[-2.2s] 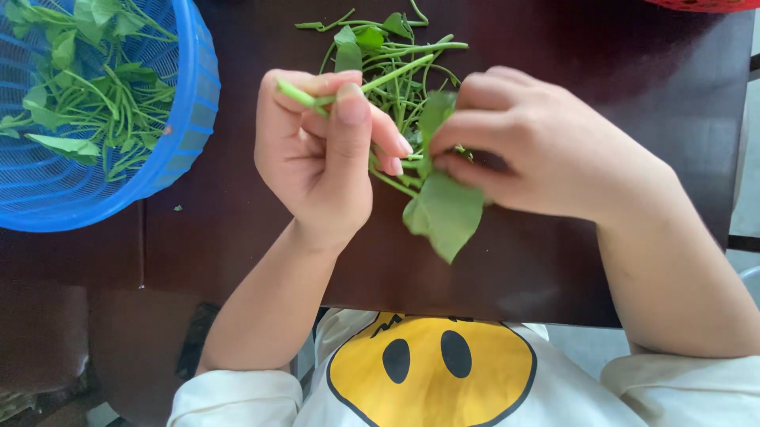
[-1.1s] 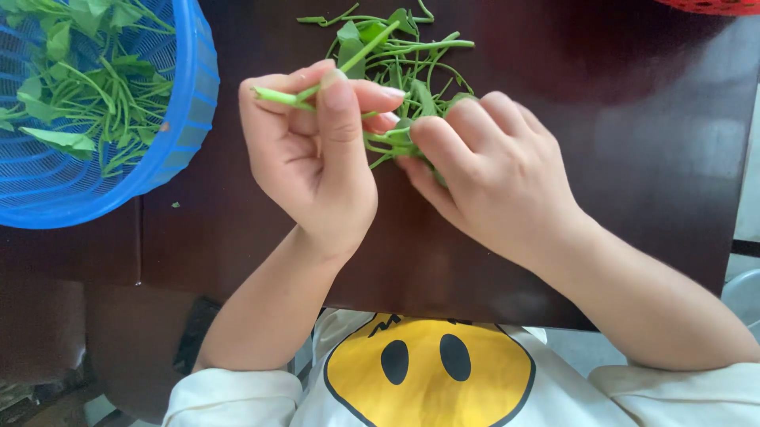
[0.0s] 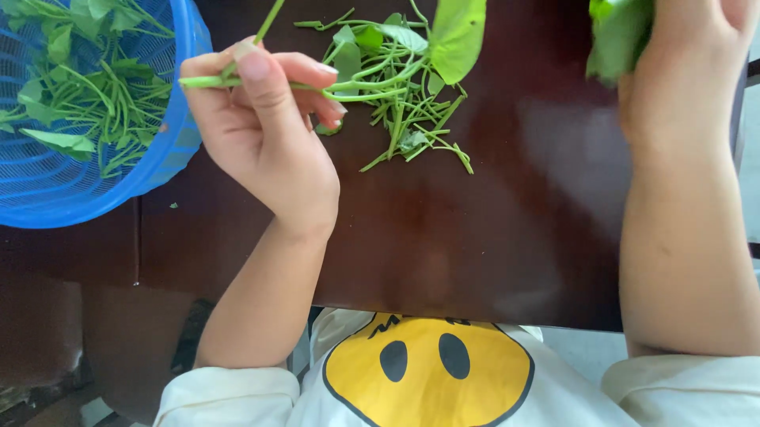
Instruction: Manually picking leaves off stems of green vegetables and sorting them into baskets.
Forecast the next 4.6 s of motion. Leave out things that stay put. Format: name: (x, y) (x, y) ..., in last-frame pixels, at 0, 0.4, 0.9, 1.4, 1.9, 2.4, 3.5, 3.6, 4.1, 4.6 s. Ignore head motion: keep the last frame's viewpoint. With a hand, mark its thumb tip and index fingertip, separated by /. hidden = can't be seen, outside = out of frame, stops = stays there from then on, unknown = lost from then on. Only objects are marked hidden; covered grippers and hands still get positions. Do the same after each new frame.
leafy green sprig: (332, 89) (373, 107) (321, 114) (380, 95) (410, 102) (437, 131) (484, 63) (530, 29) (446, 124) (269, 64)
handful of green leaves: (617, 36) (492, 74) (661, 38) hidden hidden hidden hidden hidden hidden hidden
left hand: (249, 64)/(259, 70) (326, 93)/(312, 88) (254, 113)/(250, 99) (308, 58)/(328, 75) (386, 102)/(397, 100) (439, 132)/(432, 117) (380, 106)/(384, 21) (362, 93)/outside (436, 129)/(451, 86) (290, 69)/(293, 57)
right hand: (648, 19)/(657, 32) (482, 86)/(476, 80) (689, 40)/(687, 50) (631, 60)/(626, 47) (442, 116)/(434, 101) (416, 127)/(424, 103) outside outside (461, 133)/(461, 99) (651, 5)/outside

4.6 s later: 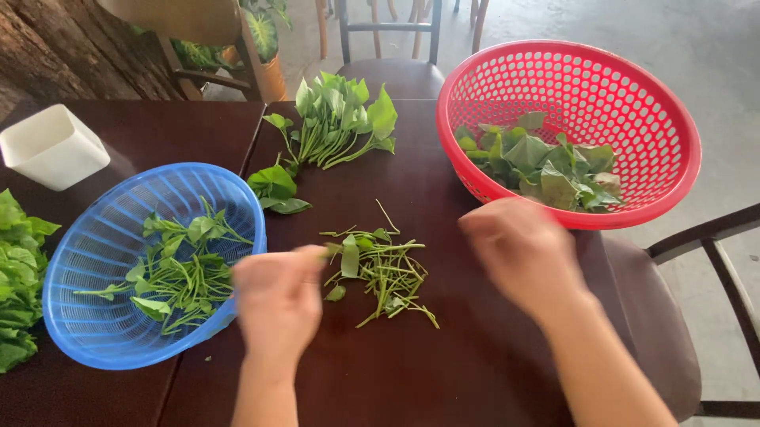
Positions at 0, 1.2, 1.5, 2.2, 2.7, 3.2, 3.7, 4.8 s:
leafy green sprig: (303, 261) (185, 267) hidden hidden hidden hidden hidden hidden
leafy green sprig: (368, 133) (368, 133) (368, 133) (368, 133) (360, 134) (375, 135) (316, 136) (345, 132)
left hand: (313, 263)/(315, 257) (192, 270)/(194, 247) (214, 248)/(220, 231) (328, 175)/(319, 165) (333, 175)/(331, 166) (323, 149)/(329, 160) (239, 128)/(258, 145) (289, 154)/(298, 160)
right hand: (479, 227)/(476, 222) (382, 314)/(373, 294) (381, 316)/(365, 293) (374, 319)/(361, 301) (373, 317)/(360, 301) (375, 315)/(360, 300) (384, 288)/(372, 270) (396, 197)/(393, 188)

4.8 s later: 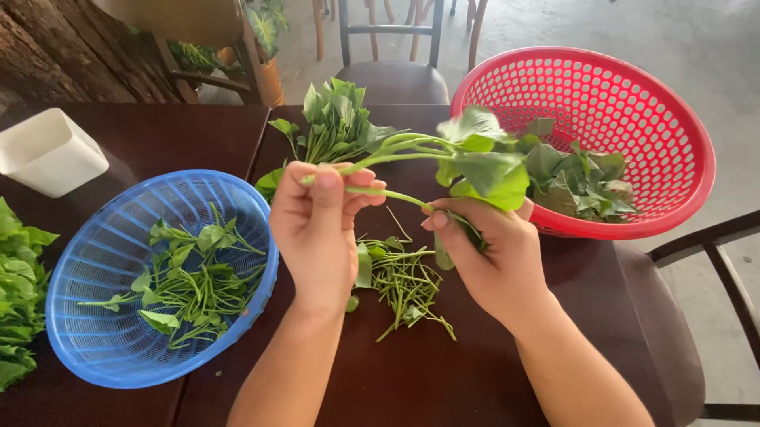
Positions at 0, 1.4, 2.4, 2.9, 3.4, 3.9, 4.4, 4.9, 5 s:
leafy green sprig: (410, 154) (387, 163) (444, 182) (460, 192) (539, 226) (398, 153) (407, 163) (430, 176) (442, 175)
handful of green leaves: (461, 237) (552, 228) (434, 205) (460, 193) (481, 182) (586, 187) (470, 206) (490, 190) (503, 183)
left hand: (328, 175)/(337, 181) (307, 164)/(311, 174) (344, 197)/(337, 214) (392, 225)/(375, 233) (410, 269)/(390, 270) (287, 156)/(289, 182) (355, 185)/(339, 209) (383, 190)/(365, 216) (391, 192)/(377, 213)
right hand: (441, 218)/(436, 208) (532, 205)/(515, 194) (414, 194)/(415, 185) (443, 181)/(441, 168) (498, 154)/(489, 152) (636, 126)/(617, 143) (438, 194)/(447, 165) (469, 175)/(473, 155) (483, 168)/(486, 154)

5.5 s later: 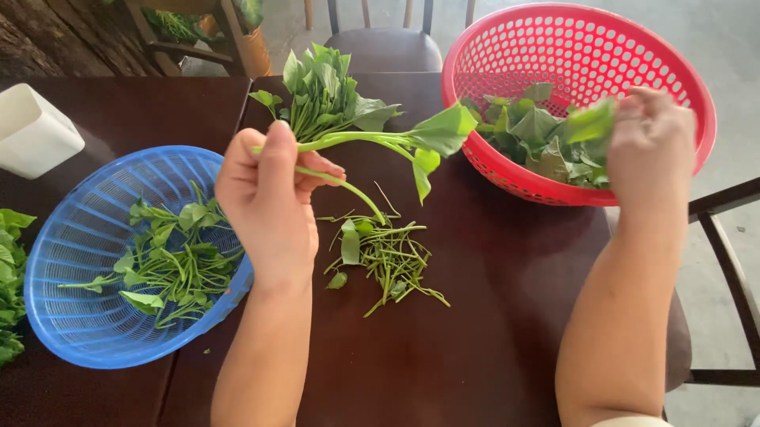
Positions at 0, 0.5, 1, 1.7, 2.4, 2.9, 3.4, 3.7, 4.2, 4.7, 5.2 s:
leafy green sprig: (368, 142) (393, 158) (417, 217) (437, 220) (441, 226) (496, 195) (549, 134) (557, 120) (574, 95) (562, 105) (502, 133)
handful of green leaves: (591, 128) (595, 135) (601, 148) (601, 148) (601, 148) (601, 148) hidden hidden hidden hidden hidden
left hand: (274, 128)/(279, 164) (313, 135)/(315, 166) (405, 170)/(385, 204) (394, 159)/(382, 195) (429, 178)/(398, 200) (438, 266)/(415, 286) (396, 222)/(389, 223) (394, 225)/(391, 225) (404, 231)/(394, 232) (405, 234)/(396, 239) (401, 163)/(399, 160)
right hand: (644, 97)/(640, 99) (532, 154)/(519, 143) (429, 214)/(422, 195) (427, 203)/(421, 187) (427, 193)/(425, 180) (518, 124)/(508, 123) (595, 96)/(596, 77) (617, 98)/(622, 94) (639, 94)/(653, 83) (614, 95)/(619, 90) (552, 103)/(562, 91)

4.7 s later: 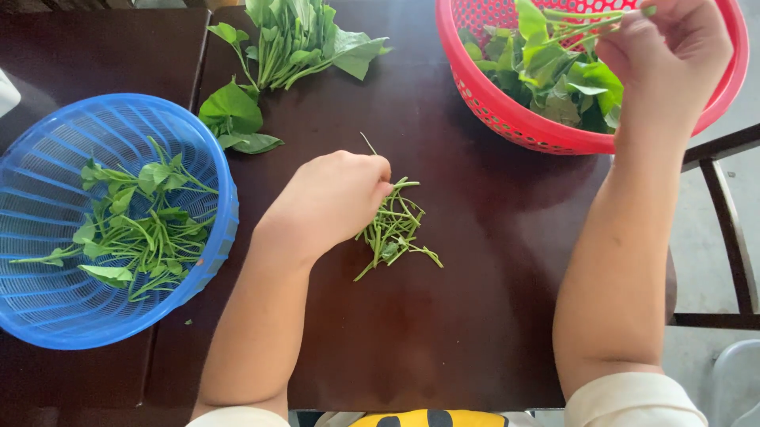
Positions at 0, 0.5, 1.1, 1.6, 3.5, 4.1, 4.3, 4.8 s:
leafy green sprig: (570, 33) (503, 66) (472, 93) (441, 119) (124, 172) hidden hidden hidden
leafy green sprig: hidden hidden hidden hidden (278, 74) (278, 74) (287, 57) (223, 68)
left hand: (386, 187)/(376, 191) (383, 103)/(380, 99) (469, 186)/(460, 146) (458, 178)/(459, 185) (88, 122)/(78, 123) (272, 86)/(267, 67) (289, 93)/(280, 78) (253, 41)/(260, 56)
right hand: (632, 22)/(639, 15) (568, 26)/(583, 10) (526, 83)/(553, 74) (525, 118)/(545, 111) (524, 160)/(538, 125) unknown

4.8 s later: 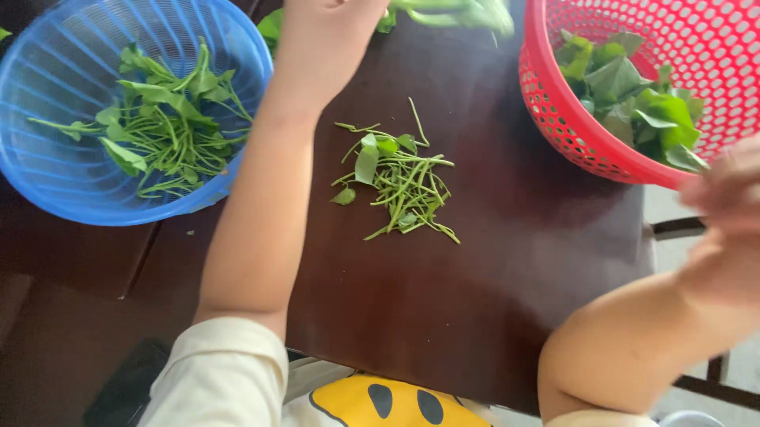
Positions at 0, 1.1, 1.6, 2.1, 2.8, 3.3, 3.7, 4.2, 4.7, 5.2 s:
leafy green sprig: (439, 9) (485, 155) (490, 153) (433, 221) (448, 272) (456, 222) (451, 210) (456, 218) (470, 219) (463, 205)
handful of green leaves: hidden (559, 131) (571, 158) (549, 211) (499, 262) (589, 238) (485, 260) (501, 243) (530, 223) (572, 240)
left hand: outside/(383, 3) (482, 79)/(443, 76) (475, 136)/(452, 123) (411, 302)/(393, 270) (433, 329)/(421, 307) (395, 258)/(391, 237) (392, 231)/(389, 214) (420, 271)/(410, 244) (430, 279)/(421, 252) (385, 242)/(375, 223)
right hand: (702, 148)/(720, 132) (526, 122)/(534, 113) (536, 148)/(531, 139) (590, 211)/(574, 202) (473, 258)/(479, 248) (635, 207)/(616, 207) (458, 252)/(464, 235) (481, 227)/(482, 224) (525, 211)/(513, 198) (605, 193)/(594, 198)

